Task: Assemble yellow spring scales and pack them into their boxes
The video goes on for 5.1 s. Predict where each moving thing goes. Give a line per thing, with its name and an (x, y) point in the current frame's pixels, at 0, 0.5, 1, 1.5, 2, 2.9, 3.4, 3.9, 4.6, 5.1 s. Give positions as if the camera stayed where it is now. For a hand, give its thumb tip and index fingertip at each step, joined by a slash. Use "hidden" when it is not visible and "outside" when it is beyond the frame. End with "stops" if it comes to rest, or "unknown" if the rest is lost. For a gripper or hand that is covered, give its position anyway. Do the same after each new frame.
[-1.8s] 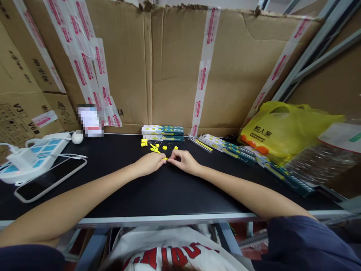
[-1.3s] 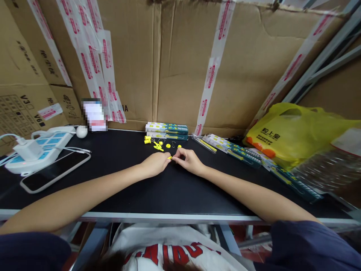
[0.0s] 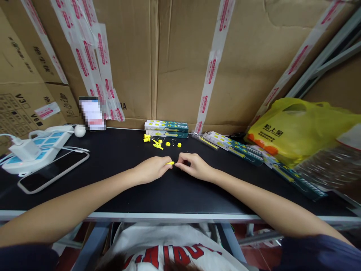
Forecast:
yellow spring scale plunger with spring: (170, 163) (171, 163) (170, 164) (171, 166) (169, 162) (171, 166) (175, 171) (171, 163) (172, 142) (161, 149)
left hand: (171, 166)/(170, 170) (170, 165)/(167, 169) (170, 167)/(168, 171) (172, 169)/(170, 174) (170, 163)/(171, 159) (180, 173)/(168, 172) (178, 174)/(169, 176) (169, 164)/(164, 164) (165, 141)/(163, 137) (163, 140)/(163, 143)
right hand: (175, 165)/(182, 168) (175, 167)/(181, 169) (174, 166)/(182, 170) (174, 167)/(182, 172) (175, 164)/(181, 167) (173, 171)/(180, 171) (179, 164)/(178, 165) (181, 164)/(177, 159) (182, 150)/(182, 154) (172, 164)/(170, 164)

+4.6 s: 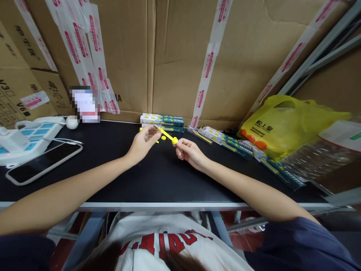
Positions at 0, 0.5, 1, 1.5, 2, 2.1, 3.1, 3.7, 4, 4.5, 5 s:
yellow spring scale plunger with spring: (168, 135) (156, 141) (162, 141) (154, 135) (148, 131) (148, 131) (147, 132) (152, 143) (153, 141) (154, 143) (155, 147)
yellow threaded rod: (153, 140) (153, 140) (153, 140) (153, 140) (153, 140) (153, 140) (153, 140) (153, 140) (122, 146) (169, 142) (174, 143)
left hand: (161, 134)/(158, 131) (158, 133)/(158, 136) (162, 143)/(163, 145) (157, 137)/(159, 133) (151, 132)/(152, 131) (151, 133)/(152, 131) (150, 133)/(151, 131) (157, 139)/(160, 137) (158, 140)/(160, 137) (158, 143)/(160, 142) (160, 146)/(162, 146)
right hand: (177, 143)/(176, 147) (167, 157)/(165, 157) (171, 150)/(170, 153) (177, 140)/(176, 139) (155, 141)/(156, 141) (156, 142)/(157, 141) (142, 134)/(142, 133) (147, 137)/(149, 135) (138, 146)/(134, 144) (168, 143)/(170, 146) (168, 144)/(174, 144)

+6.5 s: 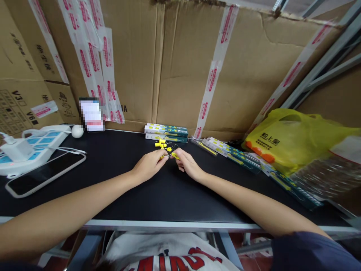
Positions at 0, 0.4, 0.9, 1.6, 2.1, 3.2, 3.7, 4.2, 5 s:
yellow threaded rod: (175, 156) (172, 157) (174, 163) (174, 162) (172, 159) (174, 163) (174, 164) (175, 165) (172, 160)
right hand: (175, 152)/(174, 158) (172, 156)/(173, 159) (171, 158)/(172, 161) (172, 157)/(176, 160) (170, 161)/(176, 162) (171, 159)/(174, 158) (170, 161)/(174, 159) (170, 161)/(173, 160) (168, 166)/(175, 160)

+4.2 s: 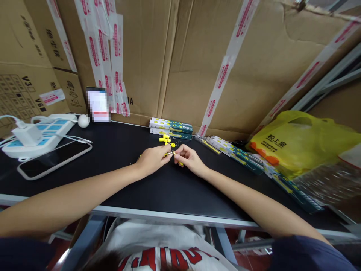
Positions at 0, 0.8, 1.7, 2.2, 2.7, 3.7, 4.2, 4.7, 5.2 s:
yellow spring scale plunger with spring: (167, 154) (170, 153) (171, 151) (169, 152) (167, 155) (167, 155) (168, 153) (176, 152) (179, 153)
yellow threaded rod: (178, 160) (176, 155) (181, 148) (177, 148) (177, 149) (178, 150) (178, 150) (191, 147) (197, 146)
clear plastic scale tube: (205, 144) (205, 144) (205, 144) (205, 144) (203, 140) (196, 136) (195, 139) (201, 142) (203, 143)
left hand: (170, 155)/(167, 157) (171, 154)/(169, 157) (172, 154)/(173, 152) (172, 154)/(168, 158) (174, 156)/(168, 158) (174, 156)/(169, 158) (165, 155)/(172, 142) (175, 157)/(184, 142) (176, 155)/(178, 140)
right hand: (174, 156)/(177, 155) (172, 160)/(179, 155) (182, 148)/(183, 146) (187, 139)/(182, 142) (206, 145)/(209, 143) (191, 137)/(194, 134) (185, 144)/(185, 141) (182, 150)/(182, 147) (182, 151)/(181, 148)

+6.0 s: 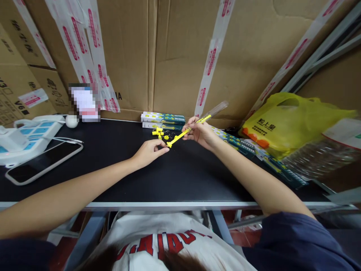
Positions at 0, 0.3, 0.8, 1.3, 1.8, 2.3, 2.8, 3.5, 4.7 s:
yellow spring scale plunger with spring: (177, 139) (175, 138) (174, 140) (174, 140) (175, 142) (175, 144) (171, 144) (157, 128) (155, 132)
yellow threaded rod: (204, 120) (202, 120) (203, 122) (206, 124) (206, 127) (205, 131) (199, 135) (179, 116) (180, 130)
clear plastic scale tube: (209, 116) (206, 117) (192, 128) (191, 132) (190, 134) (189, 138) (185, 140) (167, 122) (165, 131)
left hand: (169, 150)/(166, 151) (166, 148)/(165, 150) (164, 147)/(163, 149) (164, 147)/(163, 150) (163, 149)/(162, 152) (163, 151)/(162, 153) (169, 151)/(167, 145) (151, 131)/(150, 135) (146, 130)/(147, 134)
right hand: (188, 126)/(190, 124) (186, 125)/(190, 126) (173, 140)/(176, 138) (172, 144)/(176, 140) (170, 146)/(175, 143) (170, 148)/(175, 146) (168, 148)/(171, 146) (170, 131)/(170, 130) (169, 130)/(169, 132)

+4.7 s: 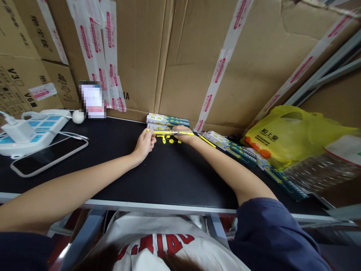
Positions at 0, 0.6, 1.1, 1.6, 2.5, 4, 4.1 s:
yellow plastic end cap: hidden (192, 133) (193, 139) (191, 141) (194, 135) hidden (179, 137)
right hand: (173, 133)/(173, 135) (186, 138)/(190, 136) (193, 142)/(196, 139) (191, 145)/(192, 141) (193, 137)/(195, 138) (162, 132)/(161, 128) (177, 140)/(179, 134)

